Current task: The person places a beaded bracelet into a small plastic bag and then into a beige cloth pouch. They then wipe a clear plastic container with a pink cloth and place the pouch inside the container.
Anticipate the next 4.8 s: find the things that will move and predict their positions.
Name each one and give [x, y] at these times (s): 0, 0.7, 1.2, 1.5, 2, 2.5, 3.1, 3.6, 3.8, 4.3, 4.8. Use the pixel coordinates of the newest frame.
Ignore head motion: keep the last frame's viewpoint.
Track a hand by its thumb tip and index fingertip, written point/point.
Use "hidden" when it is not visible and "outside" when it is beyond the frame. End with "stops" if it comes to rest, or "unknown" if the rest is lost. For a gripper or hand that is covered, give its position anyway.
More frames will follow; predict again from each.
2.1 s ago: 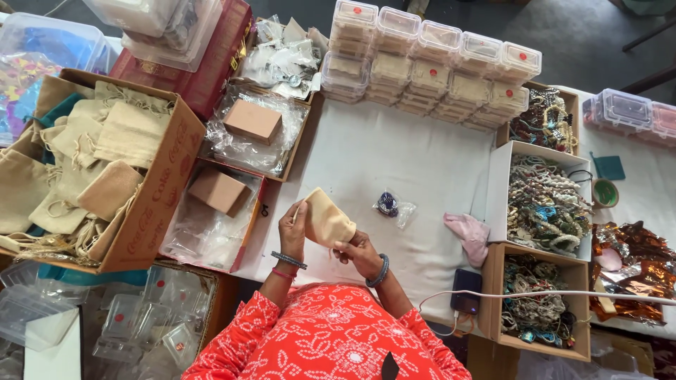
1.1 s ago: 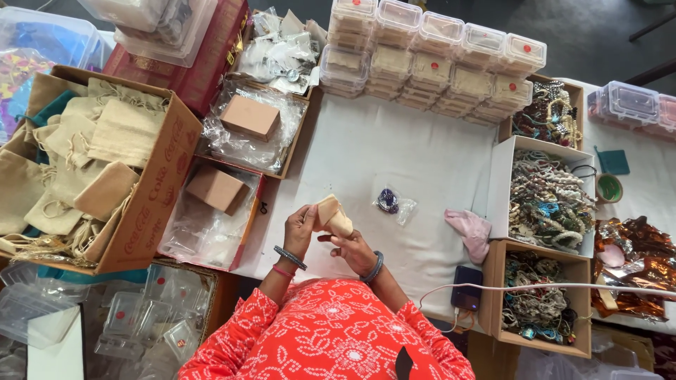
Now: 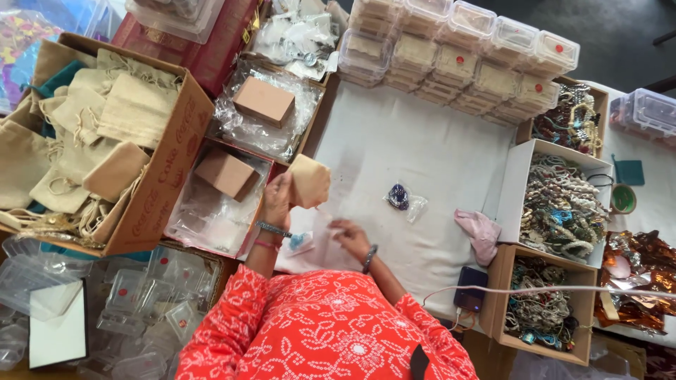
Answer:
beige cloth pouch: [309, 180] [353, 197] [344, 193] [352, 192] [358, 191] [359, 190] [359, 189] [365, 186] [372, 183] [376, 190] [369, 188]
dark blue beaded bracelet in a small plastic bag: [400, 198] [400, 198] [400, 198] [400, 198] [400, 198] [411, 194] [417, 198] [408, 197] [411, 191] [383, 206] [390, 210]
left hand: [286, 173]/[297, 175] [338, 191]/[334, 178] [363, 207]/[360, 196] [362, 201]/[358, 200] [357, 196]/[351, 198] [358, 195]/[353, 197] [362, 197]/[356, 199] [367, 192]/[361, 194] [372, 189]/[366, 191] [371, 190]/[367, 191] [378, 206]/[375, 204]
right hand: [336, 237]/[329, 224] [375, 210]/[372, 204] [373, 216]/[372, 205] [367, 216]/[366, 208] [419, 207]/[435, 200] [416, 198]/[428, 197] [424, 202]/[428, 197] [408, 202]/[419, 202] [406, 197]/[417, 197] [381, 208]/[384, 202] [392, 200]/[397, 200]

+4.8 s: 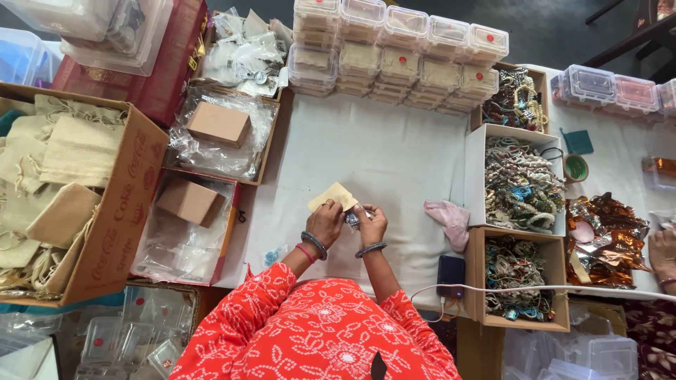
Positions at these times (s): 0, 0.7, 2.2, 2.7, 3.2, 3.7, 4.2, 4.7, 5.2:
beige cloth pouch: [332, 198] [325, 201] [344, 197] [351, 201] [346, 209] [336, 211] [397, 178] stops
left hand: [343, 214]/[340, 212] [342, 213]/[339, 213] [339, 214]/[334, 213] [313, 188]/[312, 183] [345, 217]/[346, 178] [335, 194]/[338, 193] [286, 252]/[276, 223] [251, 235]/[235, 219] [132, 306]/[94, 311]
right hand: [357, 206]/[362, 205] [351, 209]/[354, 203] [346, 204]/[345, 201] [353, 204]/[350, 198] [364, 206]/[358, 206] [344, 208]/[343, 204] [404, 179]/[405, 179] [362, 206]/[371, 192] [376, 190]/[384, 180]

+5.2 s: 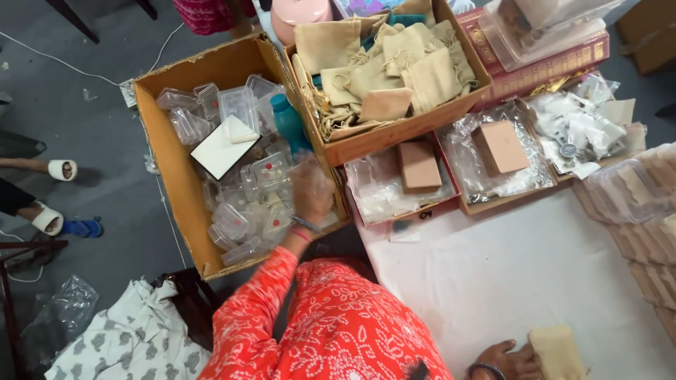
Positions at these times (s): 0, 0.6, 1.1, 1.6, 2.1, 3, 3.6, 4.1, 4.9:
clear plastic container with a red sticker: hidden hidden hidden hidden [296, 172] [483, 292] [501, 304] [487, 299] [493, 298]
pink cloth: outside outside outside outside outside outside outside [531, 317] [527, 311]
left hand: [326, 178]/[317, 156] [286, 175]/[278, 160] [302, 228]/[296, 200] [292, 220]/[288, 208] [285, 168]/[286, 163] [479, 272]/[482, 265] [478, 311]/[507, 273] [463, 310]/[497, 282] [469, 309]/[504, 280]
right hand: [514, 340]/[530, 346] [510, 352]/[525, 354] [506, 358]/[530, 363] [507, 369]/[526, 375] [506, 361]/[530, 366] [498, 359]/[518, 365] outside [504, 314]/[524, 310] [509, 315]/[526, 307]

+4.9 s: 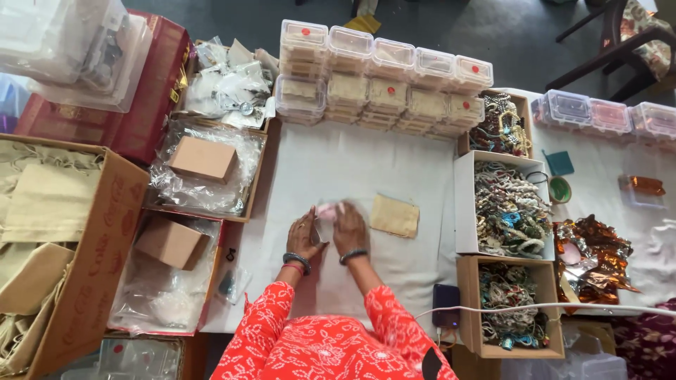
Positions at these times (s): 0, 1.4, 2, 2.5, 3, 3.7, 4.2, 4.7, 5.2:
clear plastic container with a red sticker: [325, 220] [344, 239] [341, 226] [335, 250] [325, 232] [341, 235] [332, 227] stops
pink cloth: [330, 213] [399, 257] [399, 257] [399, 257] [368, 258] [329, 225] [336, 220] [326, 228] [328, 249]
left hand: [328, 243]/[312, 205] [341, 236]/[339, 223] [323, 232]/[312, 211] [323, 232]/[333, 230] [310, 218]/[318, 215] [314, 221]/[326, 207] [317, 221]/[324, 207] [321, 220]/[322, 200] [328, 218]/[321, 198]
right hand: [337, 219]/[336, 203] [346, 241]/[353, 221] [369, 244]/[371, 226] [353, 232]/[345, 231] [355, 262]/[374, 241] [326, 239]/[324, 219] [332, 226]/[333, 214] [325, 236]/[325, 219] [325, 247]/[323, 235]

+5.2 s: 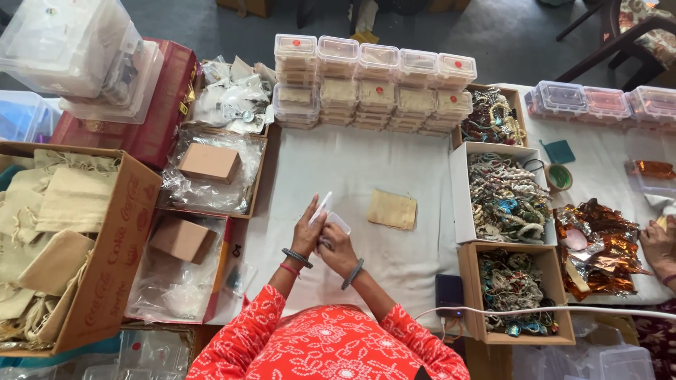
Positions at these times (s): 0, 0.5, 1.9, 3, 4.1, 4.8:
pink cloth: [324, 241] [327, 245] [336, 226] [345, 224] [339, 214] [340, 217]
left hand: [323, 212]/[317, 194] [326, 214]/[329, 202] [325, 213]/[331, 205] [320, 215]/[330, 211] [334, 235]/[330, 217] [329, 237]/[322, 212]
right hand: [323, 240]/[320, 229] [336, 243]/[328, 224] [334, 232]/[336, 223] [330, 237]/[331, 225] [324, 230]/[325, 217] [331, 229]/[334, 221]

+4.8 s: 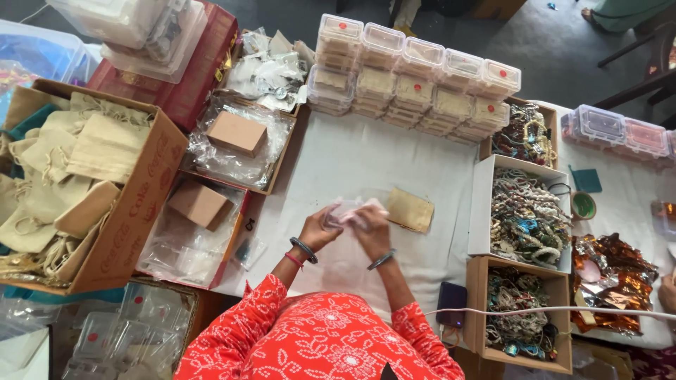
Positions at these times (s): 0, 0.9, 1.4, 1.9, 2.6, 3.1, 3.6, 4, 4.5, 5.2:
clear plastic container with a red sticker: [341, 214] [331, 213] [338, 210] [328, 215] [333, 216] [333, 218] [352, 208] [348, 204] [356, 224] [331, 234]
pink cloth: [361, 211] [390, 212] [359, 211] [349, 227] [353, 227] [352, 229] [375, 219] [363, 224] [392, 209] [338, 232]
left hand: [345, 229]/[341, 203] [314, 195]/[322, 196] [326, 203]/[330, 213] [321, 201]/[331, 206] [362, 229]/[355, 226] [343, 214]/[341, 207] [340, 215]/[333, 209] [335, 220]/[329, 204] [339, 221]/[341, 212] [331, 241]/[332, 223]
right hand: [349, 222]/[353, 214] [407, 206]/[408, 203] [368, 215]/[367, 199] [346, 232]/[348, 224] [349, 230]/[351, 216] [348, 235]/[348, 226] [381, 219]/[389, 211] [360, 224]/[364, 216] [389, 204]/[401, 196] [329, 239]/[330, 226]

